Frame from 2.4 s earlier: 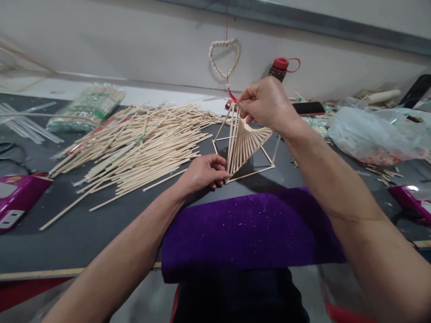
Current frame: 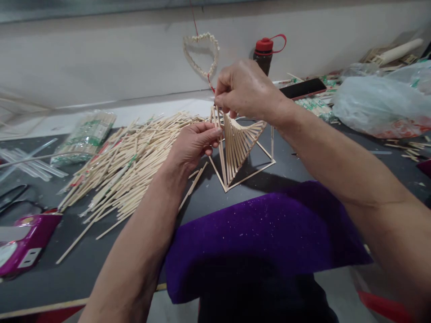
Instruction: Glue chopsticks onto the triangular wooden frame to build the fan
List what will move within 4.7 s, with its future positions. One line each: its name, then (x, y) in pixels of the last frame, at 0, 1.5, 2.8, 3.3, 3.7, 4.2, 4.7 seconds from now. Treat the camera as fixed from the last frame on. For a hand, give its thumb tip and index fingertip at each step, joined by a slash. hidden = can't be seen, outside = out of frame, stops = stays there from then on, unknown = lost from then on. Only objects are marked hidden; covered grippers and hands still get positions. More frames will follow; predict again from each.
left hand: (224, 132)/(220, 135) (223, 133)/(220, 136) (223, 141)/(225, 139) (223, 144)/(226, 141) (224, 146)/(226, 142) (224, 147)/(225, 144) (224, 147)/(222, 146)
right hand: (222, 101)/(219, 109) (217, 105)/(219, 115) (215, 109)/(216, 115) (217, 108)/(216, 115) (213, 111)/(215, 118) (218, 104)/(217, 115) (214, 104)/(216, 113)

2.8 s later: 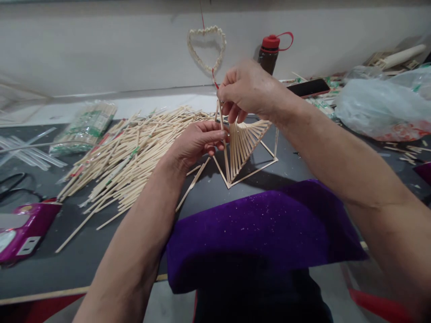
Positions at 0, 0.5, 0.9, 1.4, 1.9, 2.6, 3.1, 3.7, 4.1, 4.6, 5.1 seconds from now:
left hand: (227, 136)/(229, 134) (227, 139)/(230, 137) (228, 141)/(230, 138) (228, 142)/(228, 139) (228, 142)/(225, 141) stops
right hand: (222, 103)/(222, 109) (223, 102)/(222, 109) (219, 105)/(221, 111) (224, 98)/(223, 109) (220, 98)/(222, 107) (226, 101)/(225, 109) (230, 101)/(225, 112) (220, 103)/(224, 112) (223, 100)/(225, 106) (282, 92)/(276, 105) (275, 106)/(265, 118)

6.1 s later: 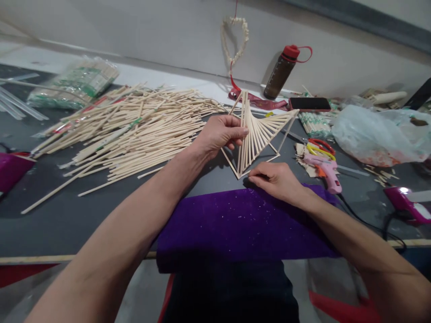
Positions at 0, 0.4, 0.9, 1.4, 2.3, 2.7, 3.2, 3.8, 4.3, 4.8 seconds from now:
pink hot glue gun: (326, 169) (326, 169) (324, 171) (338, 161) (330, 97) (309, 82) (296, 93) (289, 98) stops
right hand: (252, 178)/(250, 180) (263, 178)/(260, 180) (324, 176)/(328, 179) (336, 172)/(336, 175) (311, 121)/(309, 111) (295, 107)/(294, 103) (287, 116)/(291, 106) (282, 119)/(286, 109) stops

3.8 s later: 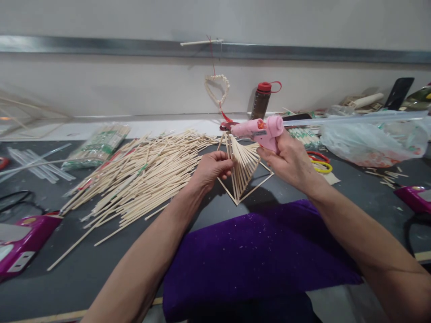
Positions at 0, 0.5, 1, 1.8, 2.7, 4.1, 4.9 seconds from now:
pink hot glue gun: (263, 131) (262, 132) (264, 130) (274, 128) (329, 165) hidden hidden
right hand: (260, 149)/(263, 140) (260, 151)/(261, 140) (261, 150)/(262, 139) (268, 147)/(268, 148) (336, 167)/(328, 170) (235, 133)/(230, 130) (230, 134)/(224, 133)

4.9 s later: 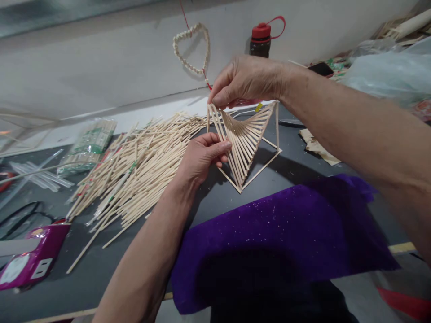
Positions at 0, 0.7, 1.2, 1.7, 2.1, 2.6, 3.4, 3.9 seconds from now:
right hand: (216, 107)/(209, 107) (218, 106)/(210, 106) (217, 108)/(207, 107) (217, 109)/(212, 110) (219, 109)/(214, 111) (220, 108)/(213, 109) (220, 107)/(218, 111) (218, 107)/(214, 108)

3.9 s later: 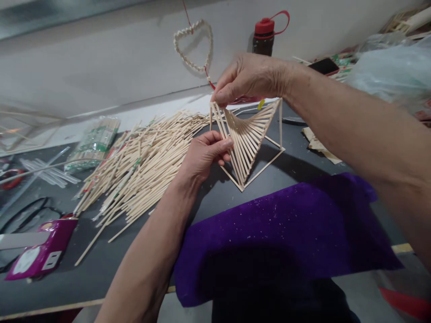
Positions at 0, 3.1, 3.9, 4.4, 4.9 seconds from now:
pink hot glue gun: hidden (357, 145) (357, 145) (357, 145) (347, 151)
single wooden chopstick: (227, 142) (229, 144) (229, 140) (226, 136) (232, 133)
left hand: (234, 143)/(227, 147) (236, 146)/(230, 146) (248, 178)/(243, 176) (248, 172)/(241, 173) (248, 168)/(243, 168)

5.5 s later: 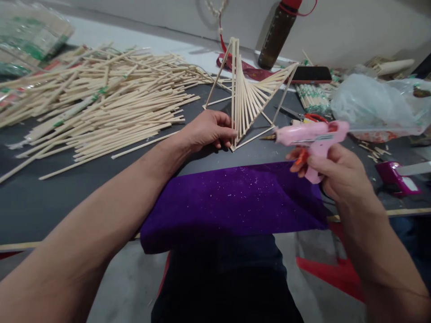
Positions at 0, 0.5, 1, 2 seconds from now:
pink hot glue gun: (314, 140) (277, 144) (275, 146) (267, 161)
right hand: (304, 157)/(301, 154) (275, 160)/(275, 157) (272, 163)/(275, 159) (272, 170)/(267, 153)

